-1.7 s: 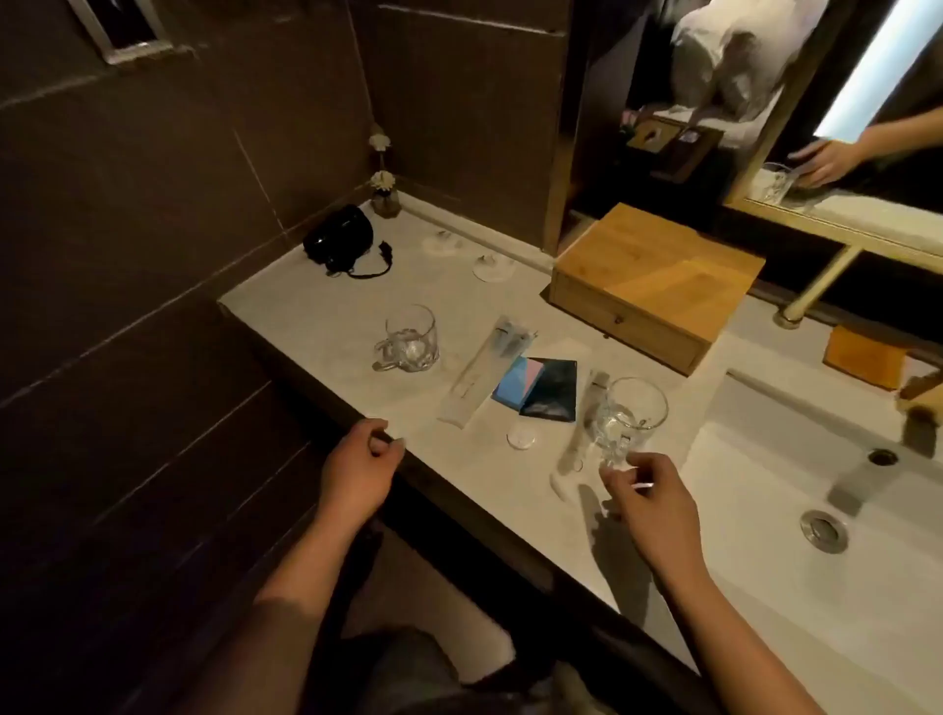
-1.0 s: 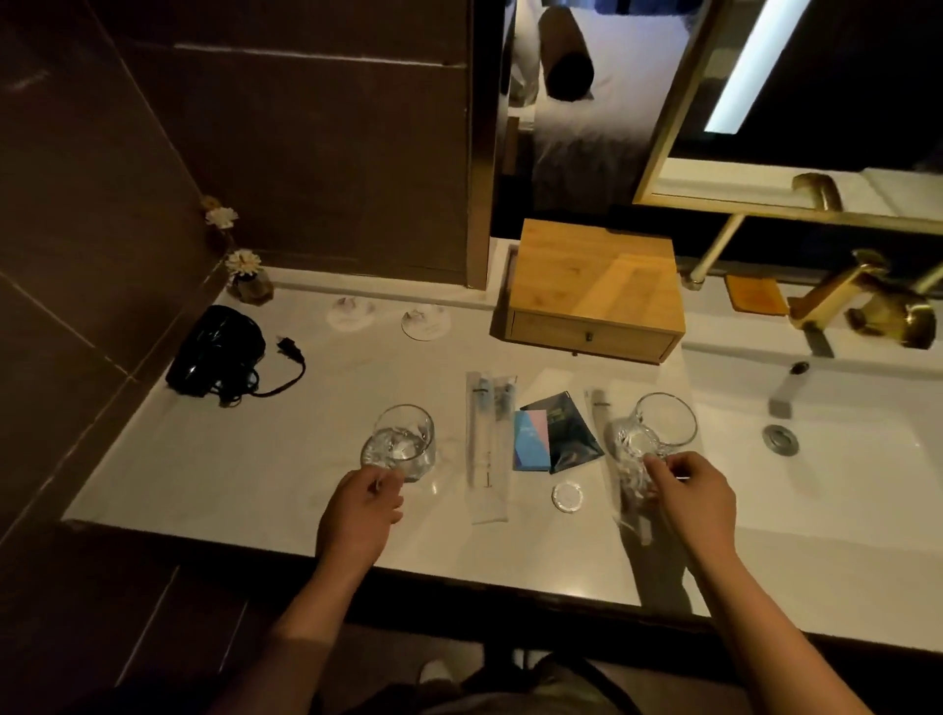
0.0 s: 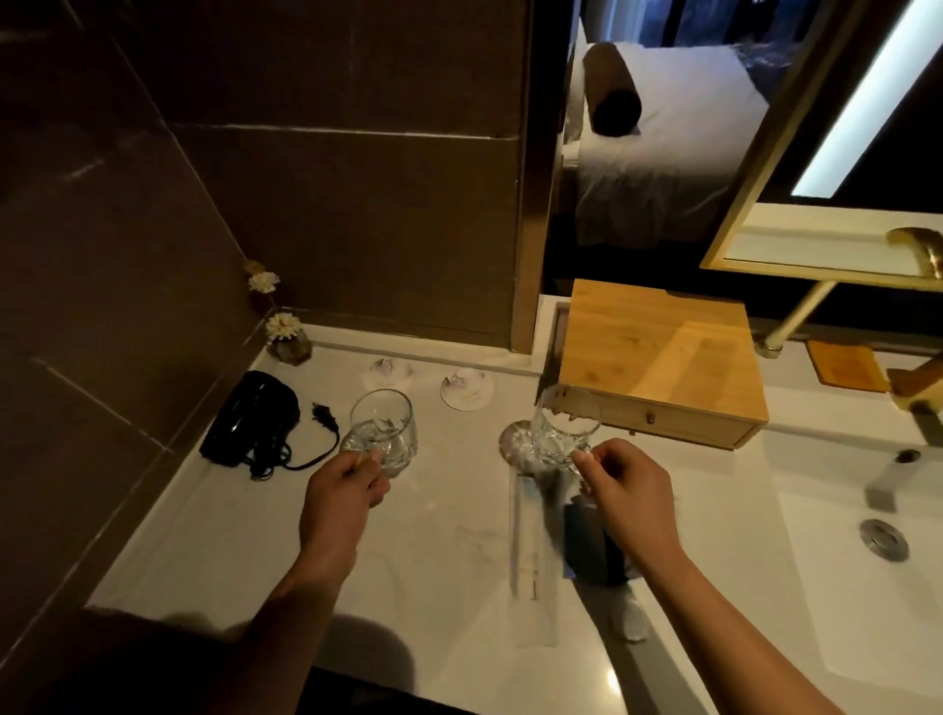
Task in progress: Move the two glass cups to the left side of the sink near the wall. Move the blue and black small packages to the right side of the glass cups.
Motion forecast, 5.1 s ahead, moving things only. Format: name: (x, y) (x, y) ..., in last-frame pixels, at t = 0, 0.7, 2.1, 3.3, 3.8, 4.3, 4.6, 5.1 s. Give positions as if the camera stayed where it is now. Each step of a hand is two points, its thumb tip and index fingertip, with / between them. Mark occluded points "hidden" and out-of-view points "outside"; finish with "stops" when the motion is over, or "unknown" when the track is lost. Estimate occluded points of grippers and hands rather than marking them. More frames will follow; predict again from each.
clear glass mug: (383, 429) (368, 358) (372, 355) (376, 359) stops
clear glass mug: (564, 427) (481, 371) (465, 371) stops
small black sachet: (592, 543) (592, 543) (592, 543) (592, 543) (592, 543) (592, 543) (592, 543) (630, 521)
left hand: (378, 456)/(388, 468) (366, 381)/(369, 382) (365, 379)/(369, 378) (365, 381)/(368, 379) (364, 382)/(368, 382) (409, 474)/(411, 464) (553, 546)/(554, 522) (621, 570)/(599, 485)
right hand: (577, 450)/(584, 473) (482, 391)/(486, 404) (457, 393)/(462, 409) (451, 393)/(456, 407) (446, 394)/(457, 403) (546, 467)/(544, 464) (626, 543)/(631, 523) (627, 546)/(650, 524)

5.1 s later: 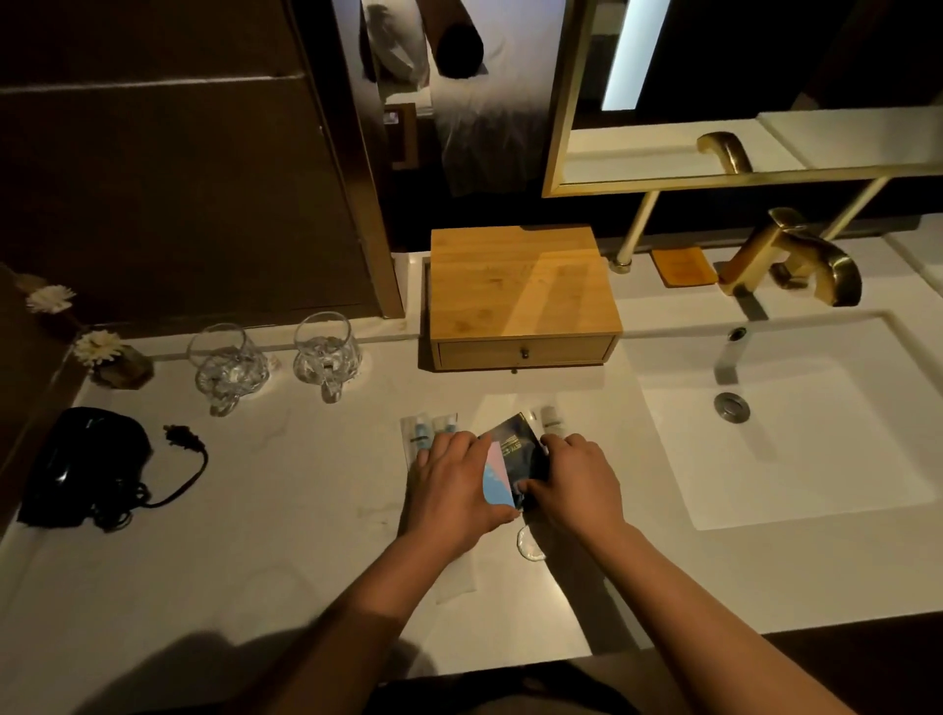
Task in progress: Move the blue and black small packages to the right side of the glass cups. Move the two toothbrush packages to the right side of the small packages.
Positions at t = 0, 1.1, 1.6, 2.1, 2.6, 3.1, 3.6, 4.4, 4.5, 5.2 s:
small blue and pink package: (498, 475) (341, 473) (264, 461) (265, 454) (267, 445) (263, 440) (247, 435) stops
small black sachet: (522, 454) (510, 449) (345, 464) (319, 449) (336, 436) stops
toothbrush in translucent wrapper: (420, 450) (420, 450) (420, 450) (420, 450) (420, 450) (420, 450) (420, 450) (420, 450) (424, 499) (364, 518)
toothbrush in translucent wrapper: (446, 431) (446, 431) (446, 431) (446, 431) (446, 431) (446, 431) (446, 431) (446, 431) (453, 501) (455, 494)
left hand: (518, 502)/(486, 429) (369, 505)/(324, 444) (280, 487)/(249, 424) (262, 493)/(261, 453) (252, 521)/(255, 477) (251, 517)/(249, 469) (257, 491)/(259, 464) (445, 494)/(409, 477) (431, 496)/(404, 478) (355, 518)/(351, 508)
right hand: (522, 478)/(539, 451) (510, 453)/(532, 436) (352, 452)/(364, 453) (324, 478)/(318, 443) (325, 471)/(330, 442) (321, 462)/(329, 433) (322, 455)/(334, 431) (466, 477)/(471, 468) (456, 473)/(469, 472) (448, 464)/(459, 472)

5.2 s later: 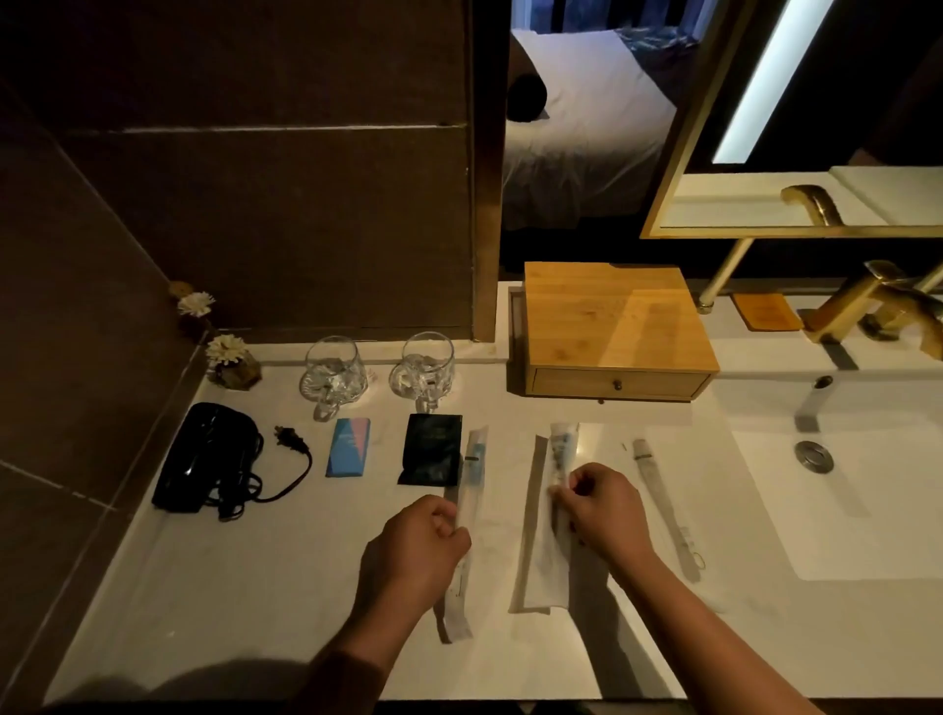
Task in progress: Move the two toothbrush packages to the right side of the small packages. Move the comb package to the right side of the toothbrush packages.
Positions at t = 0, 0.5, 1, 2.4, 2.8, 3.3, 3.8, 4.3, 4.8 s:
toothbrush in translucent wrapper: (464, 531) (332, 571) (322, 577) (325, 588) stops
toothbrush in translucent wrapper: (554, 516) (438, 565) (381, 571) (367, 590) stops
comb in translucent wrapper: (667, 507) (667, 507) (667, 507) (667, 507) (667, 507) (667, 507) (667, 507) (668, 513) (565, 526)
left hand: (462, 529)/(457, 519) (330, 577)/(321, 574) (323, 575)/(312, 534) (323, 585)/(327, 537) (323, 586)/(328, 537) (322, 583)/(319, 536) (280, 563)/(283, 536) stops
right hand: (550, 485)/(561, 494) (431, 534)/(443, 539) (389, 547)/(412, 525) (367, 570)/(378, 538) (361, 573)/(373, 557) (366, 570)/(385, 540) (639, 512)/(650, 497) (669, 515)/(678, 527) (550, 511)/(568, 518)

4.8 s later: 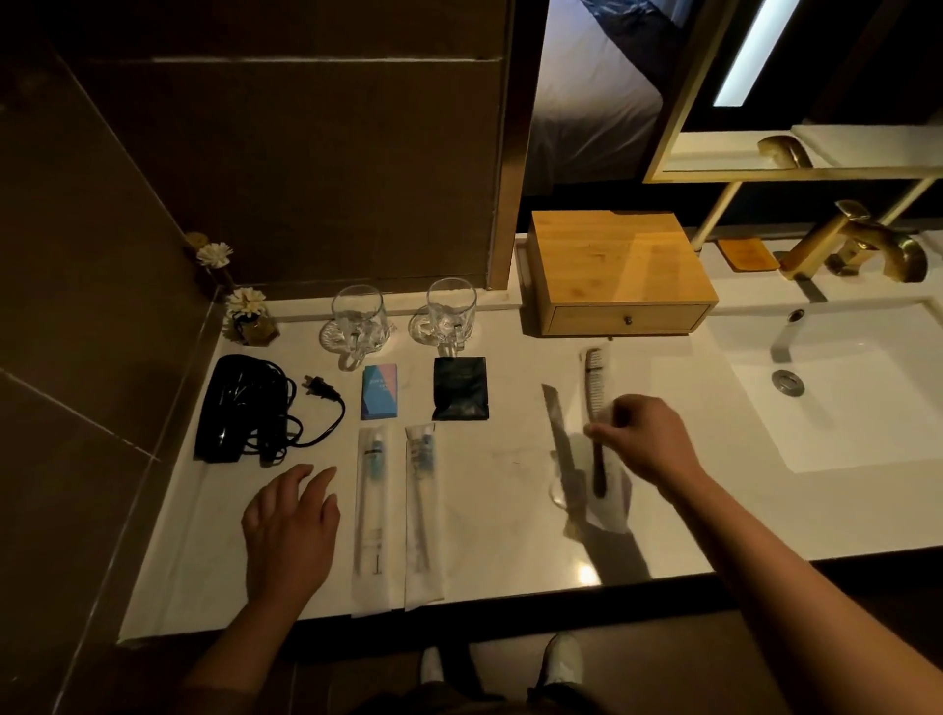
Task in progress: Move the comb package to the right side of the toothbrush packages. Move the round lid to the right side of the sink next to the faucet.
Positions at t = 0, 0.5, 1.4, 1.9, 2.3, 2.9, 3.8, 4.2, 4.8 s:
comb in translucent wrapper: (600, 438) (492, 518) (503, 504) (490, 505) (486, 505) (485, 505) (490, 502) (478, 461) (478, 461)
small round white lid: (564, 491) (564, 491) (564, 491) (564, 491) (564, 491) (564, 491) (564, 491) (564, 491) (683, 424)
left hand: (329, 502)/(327, 478) (328, 504)/(327, 479) (327, 504)/(326, 480) (327, 504)/(326, 480) (327, 504)/(325, 479) (328, 505)/(325, 479) (328, 503)/(326, 480) (437, 470)/(443, 449) (588, 406)/(584, 389)
right hand: (585, 426)/(601, 431) (482, 498)/(494, 503) (509, 486)/(515, 480) (477, 495)/(497, 482) (472, 489)/(490, 467) (470, 482)/(485, 450) (487, 486)/(496, 463) (581, 483)/(597, 454) (634, 447)/(634, 431)

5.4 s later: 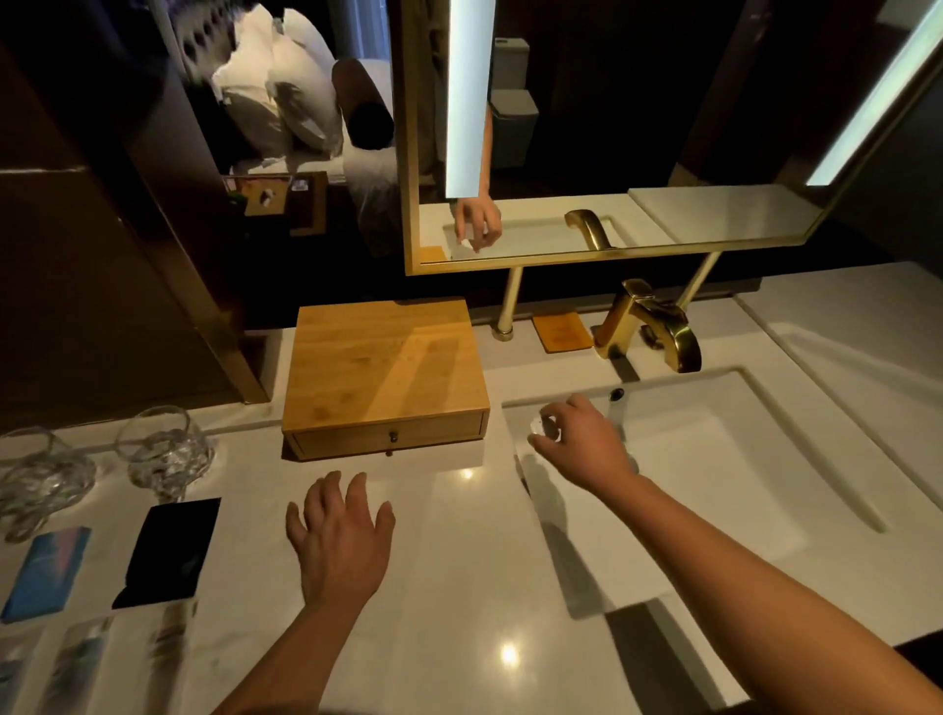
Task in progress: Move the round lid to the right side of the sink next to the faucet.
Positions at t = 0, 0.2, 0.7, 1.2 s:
small round white lid: (547, 426) (554, 384) (554, 329) (557, 332)
left hand: (383, 517)/(359, 492) (379, 502)/(354, 486) stops
right hand: (530, 434)/(544, 427) (545, 390)/(558, 379) (550, 332)/(562, 327) (560, 335)/(566, 333)

